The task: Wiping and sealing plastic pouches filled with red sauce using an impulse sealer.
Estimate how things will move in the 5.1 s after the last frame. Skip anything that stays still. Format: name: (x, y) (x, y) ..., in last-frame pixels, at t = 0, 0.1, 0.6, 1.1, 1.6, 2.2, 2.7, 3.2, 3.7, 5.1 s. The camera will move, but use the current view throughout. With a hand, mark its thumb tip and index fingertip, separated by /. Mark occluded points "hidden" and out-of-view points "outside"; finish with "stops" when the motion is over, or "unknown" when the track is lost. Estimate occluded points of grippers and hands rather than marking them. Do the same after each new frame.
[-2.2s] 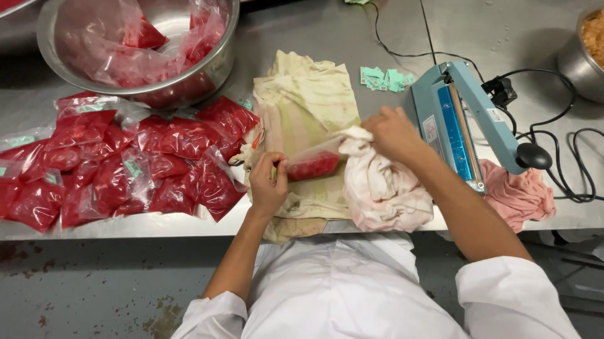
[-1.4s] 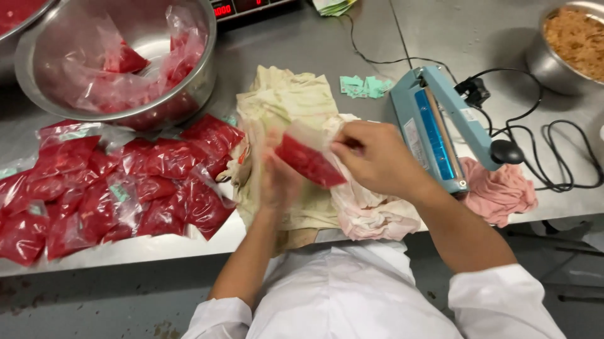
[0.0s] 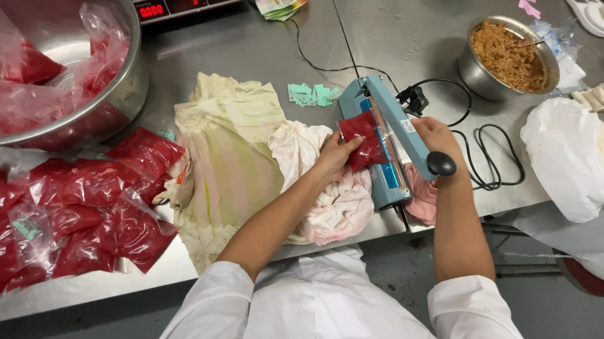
clear pouch of red sauce: (363, 140) (364, 140) (363, 139) (365, 139) (365, 139) (365, 139) (364, 137) (365, 137) (365, 131) (230, 183)
blue impulse sealer arm with black knob: (401, 127) (401, 127) (390, 126) (390, 124) (391, 125) (391, 124) (390, 123) (391, 123) (401, 116) (405, 122)
left hand: (366, 136)/(354, 130) (364, 137)/(354, 130) (366, 136)/(353, 128) (360, 133)/(356, 133) (363, 138)/(355, 128) (363, 139)/(355, 128) (362, 137)/(354, 126) (364, 133)/(357, 126) (363, 126)/(352, 117) (245, 189)/(238, 163)
right hand: (419, 120)/(413, 123) (452, 110)/(441, 111) (413, 170)/(415, 157) (416, 170)/(415, 159) (417, 169)/(416, 160) (418, 168)/(415, 156) (416, 169)/(414, 159) (416, 167)/(413, 158) (436, 165)/(426, 159) (301, 150)/(295, 130)

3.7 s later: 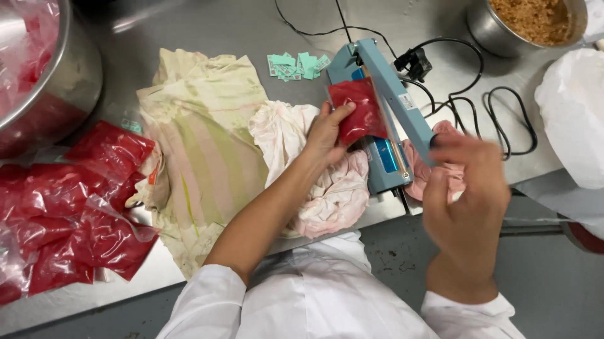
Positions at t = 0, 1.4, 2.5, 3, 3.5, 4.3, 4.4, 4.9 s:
clear pouch of red sauce: (358, 111) (210, 181) (200, 187) (204, 184) (203, 176) stops
pink-stained white cloth: (316, 174) (315, 171) (324, 180) (321, 170) (335, 173) (347, 187) stops
left hand: (354, 107)/(342, 94) (226, 186)/(216, 158) (235, 236)/(240, 219) (241, 229)/(239, 216) (243, 197)/(235, 196) (236, 198)/(233, 202) (228, 200)/(225, 205) (236, 198)/(233, 202)
right hand: (440, 165)/(428, 157) (286, 138)/(277, 116) (263, 199)/(242, 185) (256, 166)/(242, 148) (262, 167)/(264, 131) (263, 204)/(246, 193) (266, 204)/(250, 191) (266, 214)/(243, 200)

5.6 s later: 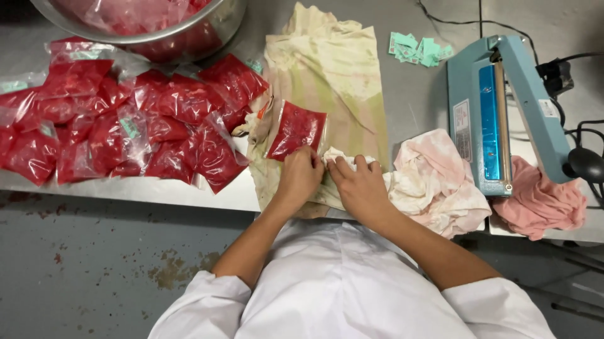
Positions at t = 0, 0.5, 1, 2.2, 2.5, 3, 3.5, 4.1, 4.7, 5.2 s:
left hand: (319, 160)/(315, 162) (314, 156)/(313, 156) (320, 155)/(317, 156) (327, 159)/(325, 158) (314, 142)/(316, 137) (321, 149)/(316, 150) (311, 190)/(318, 172) (309, 192)/(318, 173) (326, 159)/(320, 157) (328, 159)/(320, 155)
right hand: (344, 180)/(331, 162) (347, 174)/(333, 158) (348, 179)/(332, 162) (337, 157)/(328, 121) (348, 160)/(338, 126) (348, 173)/(327, 156) (349, 172)/(325, 164) (353, 153)/(348, 127) (424, 47)/(423, 45) (427, 38)/(427, 36)

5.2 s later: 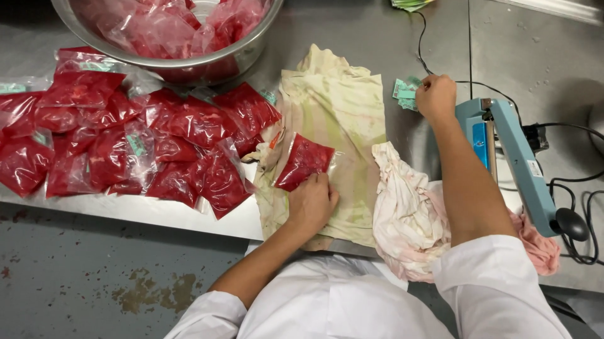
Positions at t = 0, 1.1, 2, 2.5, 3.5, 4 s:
clear pouch of red sauce: (306, 162) (307, 159) (307, 162) (365, 189) (458, 159) (452, 159)
blue impulse sealer arm with black knob: (525, 166) (525, 166) (525, 166) (525, 166) (509, 158) (507, 160)
small green paper label: hidden (332, 180) (331, 170) (401, 183) (493, 157) (489, 159)
left hand: (333, 192)/(324, 187) (325, 181)/(321, 181) (321, 201)/(328, 203) (354, 180)/(368, 178) (464, 159)/(457, 151) (454, 158)/(448, 147)
right hand: (424, 88)/(424, 86) (337, 169)/(344, 152) (328, 172)/(332, 178) (406, 196)/(403, 194) (518, 211)/(526, 190) (517, 214)/(522, 201)

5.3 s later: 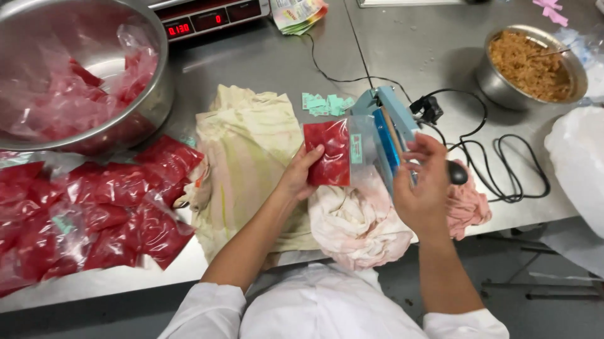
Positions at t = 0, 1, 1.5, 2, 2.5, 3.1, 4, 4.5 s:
clear pouch of red sauce: (332, 153) (220, 162) (176, 141) stops
pink-stained white cloth: (360, 221) (347, 223) (353, 209) (361, 219) (367, 211) (357, 213) (356, 221) (349, 218)
small green paper label: (356, 149) (205, 140) (158, 147) stops
clear pouch of red sauce: hidden hidden hidden hidden hidden (135, 68) (78, 17) (250, 189)
left hand: (324, 147)/(323, 139) (196, 152)/(197, 151) (298, 185)/(299, 160) (349, 171)/(358, 176) (346, 219)/(347, 197) (116, 61)/(121, 61) outside (234, 170)/(231, 172)
right hand: (401, 171)/(411, 139) (323, 200)/(320, 196) (336, 208)/(339, 191) (346, 209)/(362, 178) (350, 189)/(354, 171) (329, 204)/(327, 181) (322, 203)/(324, 177) (253, 175)/(254, 167)

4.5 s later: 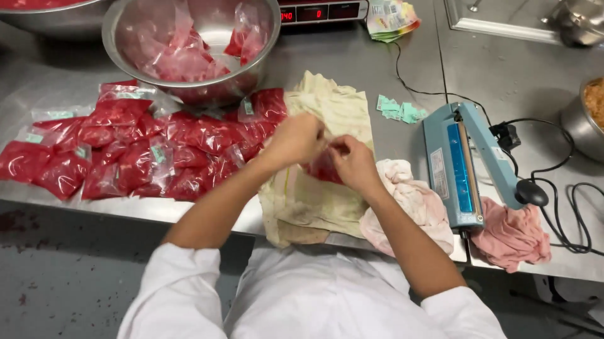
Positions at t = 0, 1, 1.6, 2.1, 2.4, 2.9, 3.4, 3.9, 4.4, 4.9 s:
clear pouch of red sauce: (325, 163) (329, 179) (331, 182) (335, 184) (335, 183) (334, 180) (343, 179) (340, 190) (344, 175) (341, 177)
left hand: (320, 141)/(316, 143) (312, 162)/(325, 157) (317, 168)/(322, 167) (327, 164)/(327, 155) (321, 159)/(324, 158) (312, 158)/(316, 157) (326, 164)/(329, 164) (319, 168)/(322, 173) (320, 161)/(326, 162) (321, 159)/(325, 157)
right hand: (328, 153)/(331, 146) (353, 189)/(346, 182) (361, 183)/(361, 183) (363, 183)/(366, 178) (369, 179)/(369, 172) (362, 170)/(360, 171) (366, 176)/(368, 172) (367, 176)/(366, 179) (369, 168)/(369, 166) (370, 165)/(368, 163)

